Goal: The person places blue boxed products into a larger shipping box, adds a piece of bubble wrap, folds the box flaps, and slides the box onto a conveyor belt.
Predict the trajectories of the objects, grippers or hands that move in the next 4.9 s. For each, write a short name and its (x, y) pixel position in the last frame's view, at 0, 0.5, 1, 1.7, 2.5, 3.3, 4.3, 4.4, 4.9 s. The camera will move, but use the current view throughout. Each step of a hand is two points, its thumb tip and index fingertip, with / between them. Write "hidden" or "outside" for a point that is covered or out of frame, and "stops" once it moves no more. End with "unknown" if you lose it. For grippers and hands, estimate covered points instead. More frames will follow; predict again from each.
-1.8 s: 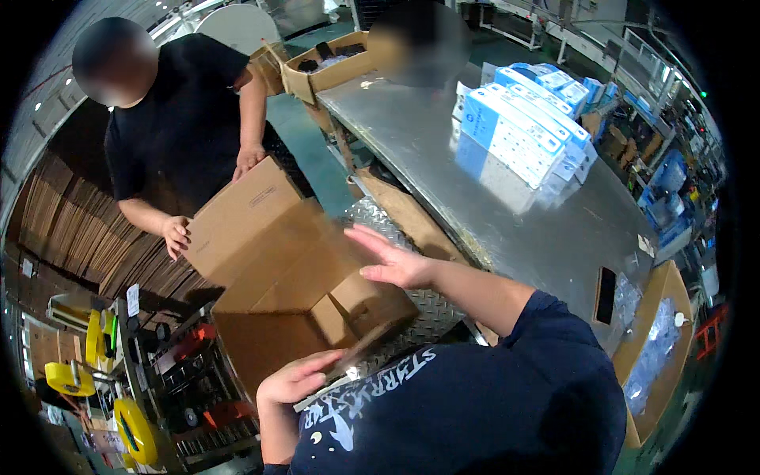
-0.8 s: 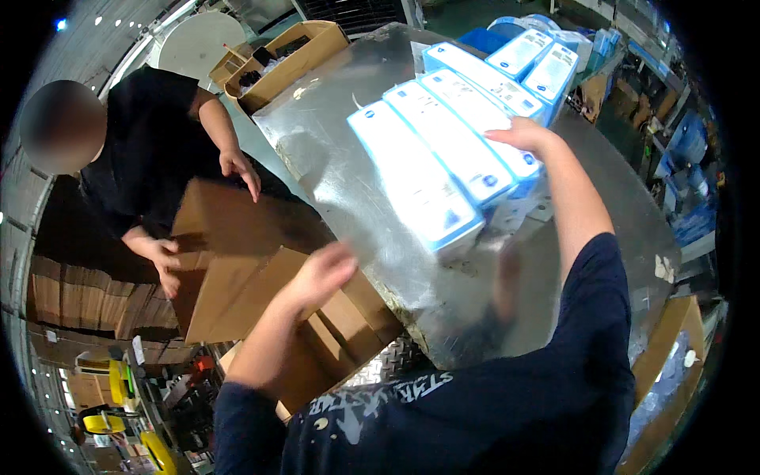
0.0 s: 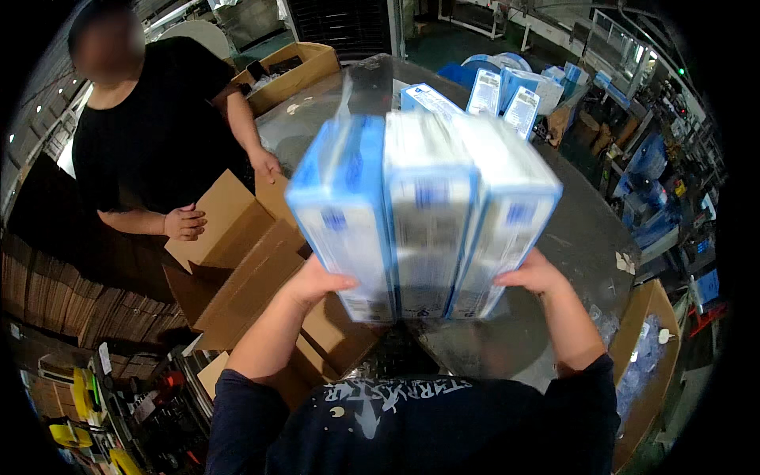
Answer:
bunch of three blue-and-white packs: (422, 214) (242, 349) (310, 362) (293, 355) stops
small clear bubble wrap piece: hidden hidden (600, 338) (541, 279) (292, 352) hidden hidden hidden hidden
blue-and-white product pack: hidden (514, 192) (514, 192) (514, 192) (476, 195) (420, 157) (420, 157) (420, 157) (414, 258)
blue-and-white product pack: hidden hidden hidden hidden (390, 150) (358, 220) (367, 187) (364, 179) (359, 278)
blue-and-white product pack: hidden hidden hidden hidden (476, 107) (476, 107) (437, 116) (443, 119) (461, 238)
left hand: (356, 281)/(363, 243) (170, 368)/(185, 325) (328, 378)/(319, 335) (347, 323)/(346, 331) (288, 358)/(287, 357) (344, 236)/(330, 202) (392, 170)/(386, 140) (390, 163)/(384, 137) (354, 292)/(351, 271)
right hand: (493, 279)/(483, 233) (365, 426)/(346, 401) (575, 330)/(581, 320) (544, 293)/(542, 290) (486, 221)/(497, 200) (419, 223)/(420, 198) (461, 133)/(462, 100) (459, 140)/(461, 105) (471, 236)/(459, 249)

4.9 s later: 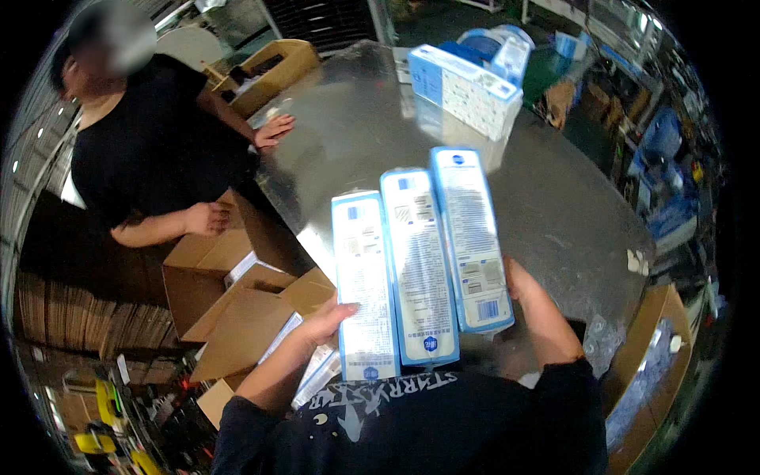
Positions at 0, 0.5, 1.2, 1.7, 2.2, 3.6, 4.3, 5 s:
brown cardboard shipping box: (271, 342) (271, 342) (281, 385) (280, 399) (281, 412) (202, 412) (181, 423) hidden
blue-and-white product pack: (418, 267) (234, 399) (263, 420) (263, 420) (263, 420) hidden hidden hidden
blue-and-white product pack: (363, 285) (188, 335) (234, 405) (234, 405) (234, 405) hidden hidden hidden
blue-and-white product pack: (470, 237) (329, 390) (322, 395) (312, 426) (315, 425) hidden hidden hidden
left hand: (358, 301)/(356, 275) (182, 374)/(189, 340) (249, 428)/(249, 423) (282, 448)/(279, 447) outside/(298, 459) (195, 404)/(182, 399) (210, 437)/(194, 438) unknown
right hand: (480, 237)/(469, 248) (410, 409)/(385, 389) (294, 342)/(302, 313) (315, 424)/(314, 400) (314, 364)/(312, 356) (207, 386)/(213, 374) (313, 414)/(321, 405) (326, 385)/(326, 376)

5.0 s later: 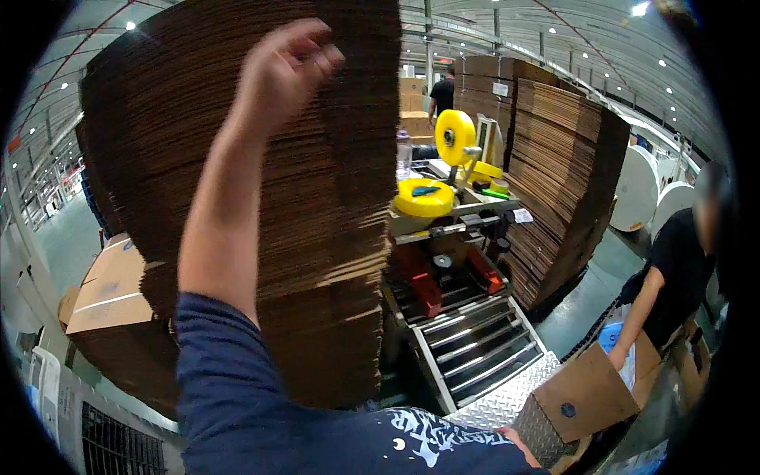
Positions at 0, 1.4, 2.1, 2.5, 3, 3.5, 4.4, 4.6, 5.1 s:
brown cardboard shipping box: hidden (655, 230) (578, 382) (584, 375) (558, 410) (526, 411) (562, 418) (552, 450) (521, 443)
left hand: (339, 61)/(331, 35) (664, 403)/(669, 389) (569, 311)/(567, 304) (563, 299)/(553, 291) (514, 423)/(531, 410) (509, 358)/(512, 352) (531, 444)/(543, 445) (513, 426)/(526, 414) (497, 413)/(516, 395)
right hand: (493, 436)/(496, 436) (550, 469)/(550, 459) (609, 423)/(624, 395) (592, 399)/(601, 406) (573, 427)/(586, 410) (562, 427)/(576, 417) (598, 447)/(618, 429) outside outside

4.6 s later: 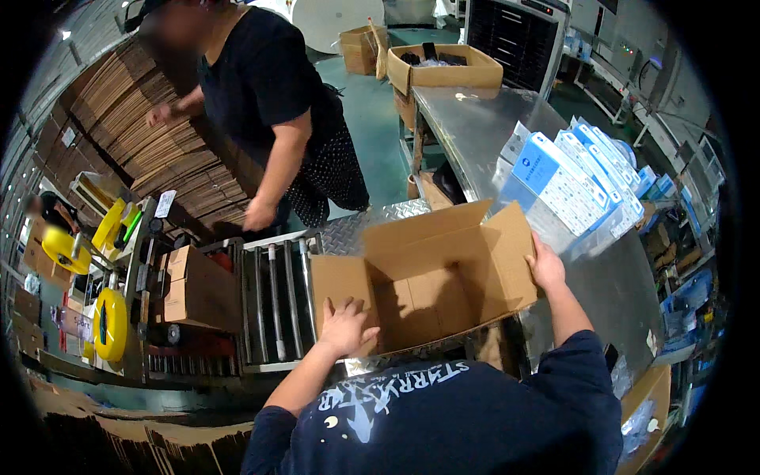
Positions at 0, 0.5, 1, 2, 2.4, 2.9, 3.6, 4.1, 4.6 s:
brown cardboard shipping box: (427, 279) (409, 292) (393, 290) (421, 289) stops
bunch of three blue-and-white packs: (576, 178) (576, 178) (578, 192) (584, 224) (582, 200) (416, 301) (423, 313) stops
small clear bubble wrap piece: hidden hidden hidden hidden hidden hidden (617, 386) (558, 283) (417, 307)
blue-and-white product pack: hidden hidden hidden hidden hidden hidden (568, 155) (568, 155) (552, 153)
left hand: (376, 336)/(367, 313) (355, 331)/(343, 302) (353, 296)/(346, 291) (542, 222)/(540, 209) (511, 245)/(521, 216) (405, 281)/(408, 263) (416, 338)/(426, 322) (534, 279)/(536, 278) (404, 313)/(408, 311)
right hand: (534, 258)/(534, 236) (499, 277)/(498, 270) (599, 209)/(605, 206) (611, 271)/(605, 255) (592, 285)/(600, 263) (527, 321)/(524, 301) (625, 389)/(627, 385) (572, 295)/(571, 289) (556, 199)/(557, 183)

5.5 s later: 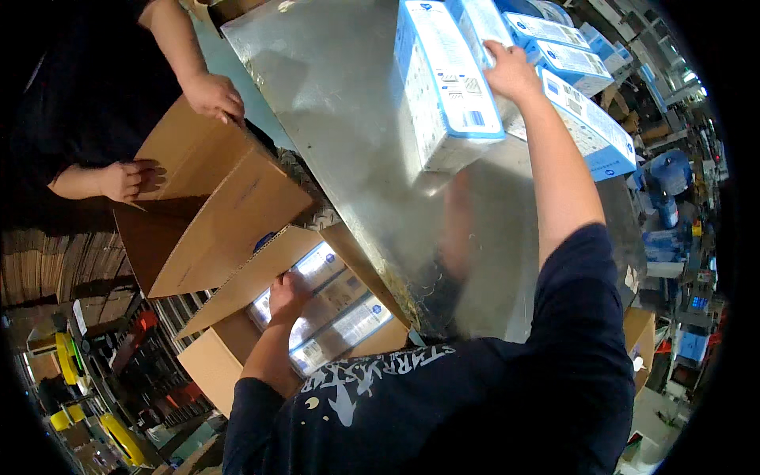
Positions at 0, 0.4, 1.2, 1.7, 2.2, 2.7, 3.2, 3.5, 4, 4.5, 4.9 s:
brown cardboard shipping box: (297, 318) (297, 318) (297, 318) (297, 318) (297, 339) (265, 359) (248, 369) (250, 349) (173, 358) (149, 366) (143, 395)
blue-and-white product pack: (445, 77) (445, 77) (451, 196) (164, 403) outside outside outside hidden hidden hidden hidden
blue-and-white product pack: (487, 45) (493, 145) (473, 189) (317, 341) (313, 322) (313, 322) (313, 322) hidden hidden hidden hidden
blue-and-white product pack: (588, 128) (580, 123) (555, 236) (348, 462) outside outside hidden hidden hidden hidden hidden
left hand: (305, 291)/(294, 276) (310, 253)/(307, 241) (427, 224)/(425, 208) (143, 398)/(148, 329) (235, 361)/(222, 351) (260, 412)/(249, 393) (256, 387)/(213, 372) (208, 362)/(198, 350) (166, 358)/(149, 348) (168, 371)/(150, 365) (193, 409)/(182, 406)
right hand: (487, 72)/(491, 46) (539, 99)/(555, 83) (562, 222)/(526, 214) (441, 428)/(417, 389) (383, 319)/(383, 293) (336, 299)/(346, 288) (207, 328)/(214, 314) (278, 318)/(277, 290) (185, 332)/(182, 306) (163, 348)/(166, 340) (292, 353)/(297, 346)

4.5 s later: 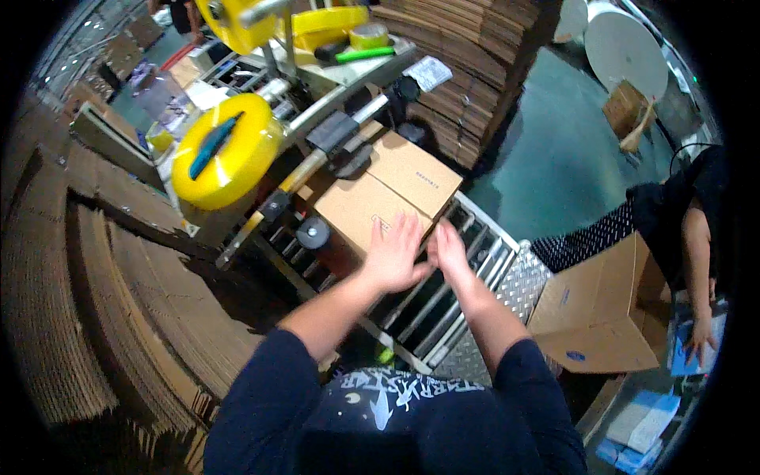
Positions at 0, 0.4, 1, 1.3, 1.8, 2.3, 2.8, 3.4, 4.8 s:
brown cardboard shipping box: (386, 199) (348, 196) hidden hidden hidden hidden hidden hidden hidden
brown cardboard shipping box: hidden hidden hidden hidden hidden hidden (561, 457) (583, 410) (545, 404)
left hand: (413, 253)/(409, 217) (352, 291)/(348, 269) unknown
right hand: (433, 235)/(435, 232) (448, 380)/(450, 378) (437, 379)/(439, 372) (410, 382)/(413, 374) (390, 400)/(394, 389) (503, 455)/(504, 446) outside/(564, 460) (579, 457)/(588, 457) (593, 436)/(593, 431)

